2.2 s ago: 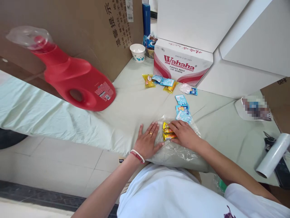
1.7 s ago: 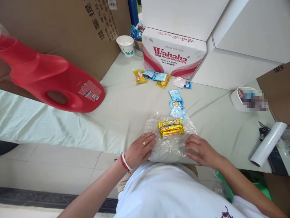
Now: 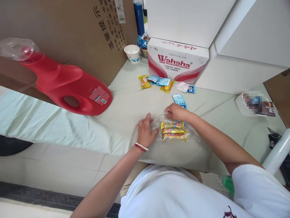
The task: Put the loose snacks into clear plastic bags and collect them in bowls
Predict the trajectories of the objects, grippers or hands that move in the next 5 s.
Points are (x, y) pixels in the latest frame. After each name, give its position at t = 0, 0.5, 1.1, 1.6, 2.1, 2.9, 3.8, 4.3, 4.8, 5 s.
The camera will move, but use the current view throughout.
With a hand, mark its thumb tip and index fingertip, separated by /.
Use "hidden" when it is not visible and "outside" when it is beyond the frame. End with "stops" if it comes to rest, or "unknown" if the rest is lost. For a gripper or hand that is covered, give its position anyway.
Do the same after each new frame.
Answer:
clear plastic bag: (172, 129) (172, 132) (169, 132) (171, 131) (169, 132) (170, 132) (171, 130) (175, 129) (176, 129) (178, 130)
left hand: (157, 128)/(150, 113) (151, 134)/(153, 134) (142, 133)/(145, 133) (157, 134)/(157, 127) (145, 131)/(147, 131) (155, 132)/(155, 129) (154, 136)/(155, 138) (168, 131)/(169, 132) stops
right hand: (167, 117)/(166, 114) (171, 136)/(163, 136) (173, 139)/(164, 138) (172, 139)/(164, 141) (173, 140)/(160, 139) (174, 140)/(161, 140) (170, 139)/(161, 134) (186, 130)/(183, 127) (185, 125)/(186, 121) (197, 128)/(196, 128)

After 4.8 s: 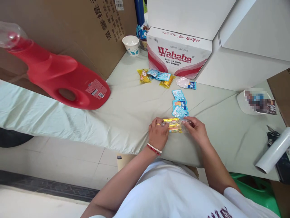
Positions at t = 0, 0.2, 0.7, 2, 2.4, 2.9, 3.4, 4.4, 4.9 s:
yellow snack bars: (172, 125) (171, 125) (172, 125) (172, 125) (173, 125) (164, 125) (168, 124) (201, 122) (230, 111)
clear plastic bag: (174, 125) (177, 126) (177, 126) (177, 125) (175, 126) (164, 125) (168, 124) (201, 122) (230, 111)
left hand: (166, 127)/(168, 127) (166, 128)/(168, 127) (165, 128)/(167, 127) (165, 127)/(167, 127) (166, 127)/(168, 127) (161, 125)/(162, 116) (171, 135)/(174, 137) (176, 136)/(172, 133) unknown
right hand: (184, 121)/(185, 117) (196, 125)/(195, 125) (186, 119)/(184, 115) unknown

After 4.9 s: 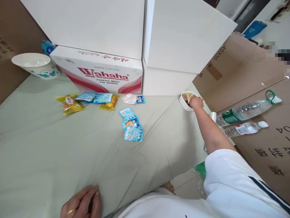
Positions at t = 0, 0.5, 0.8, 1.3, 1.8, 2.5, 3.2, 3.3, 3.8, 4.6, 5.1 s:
yellow snack bars: (174, 117) (190, 101) stops
clear plastic bag: (174, 117) (190, 101) stops
clear plastic bag: (129, 99) (129, 99) (129, 99) (128, 99) (120, 110) (108, 167) (113, 170) (110, 171) (108, 171) (107, 167) (105, 172)

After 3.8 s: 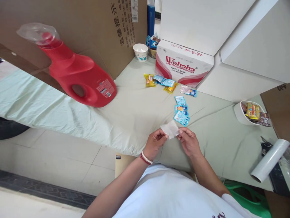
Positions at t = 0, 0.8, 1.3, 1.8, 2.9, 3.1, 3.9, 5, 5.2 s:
clear plastic bag: (170, 129) (170, 127) (170, 128) (167, 130) (175, 142) (166, 144) (168, 140) (167, 136) (167, 136)
left hand: (169, 136)/(165, 139) (167, 142)/(169, 144) (171, 139)/(169, 139) (149, 135)/(146, 135) (163, 131)/(168, 122) (153, 129)/(151, 125) (163, 126)/(164, 133) (165, 133)/(165, 132) (171, 131)/(171, 133)
right hand: (180, 131)/(178, 132) (169, 138)/(169, 138) (174, 136)/(174, 139) (189, 132)/(188, 135) (182, 132)/(181, 133) (179, 134)/(179, 136) (179, 130)/(178, 135) (176, 131)/(170, 128) (172, 135)/(166, 131)

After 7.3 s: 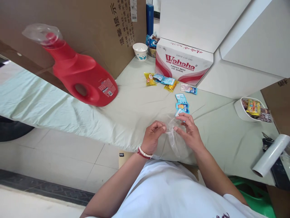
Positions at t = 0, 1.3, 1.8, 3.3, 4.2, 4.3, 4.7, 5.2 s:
clear plastic bag: (174, 136) (166, 112) (180, 121) (172, 120) (162, 122) (164, 122) (170, 129) (175, 139)
right hand: (175, 127)/(176, 119) (180, 106)/(180, 108) (216, 115)/(212, 118) (199, 115)/(200, 112) (179, 119)/(177, 121) (189, 125)/(185, 126) (192, 153)/(188, 152) (197, 163)/(194, 161)

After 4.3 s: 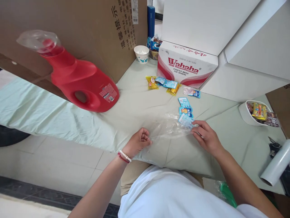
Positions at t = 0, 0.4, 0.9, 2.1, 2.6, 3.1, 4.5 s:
clear plastic bag: (169, 128) (175, 136) (180, 147) (171, 147) (169, 136) stops
bunch of blue snack packets: (186, 113) (186, 113) (186, 113) (187, 109) (187, 112) hidden (164, 159)
left hand: (153, 143)/(148, 136) (150, 138)/(148, 130) (163, 139)/(162, 138) (150, 157)/(151, 140) (147, 141)/(150, 141) (147, 145)/(147, 145) (148, 141)/(152, 150)
right hand: (195, 132)/(191, 133) (198, 161)/(193, 160) (203, 171)/(200, 169) (190, 117)/(189, 112) (188, 120)/(190, 112) unknown

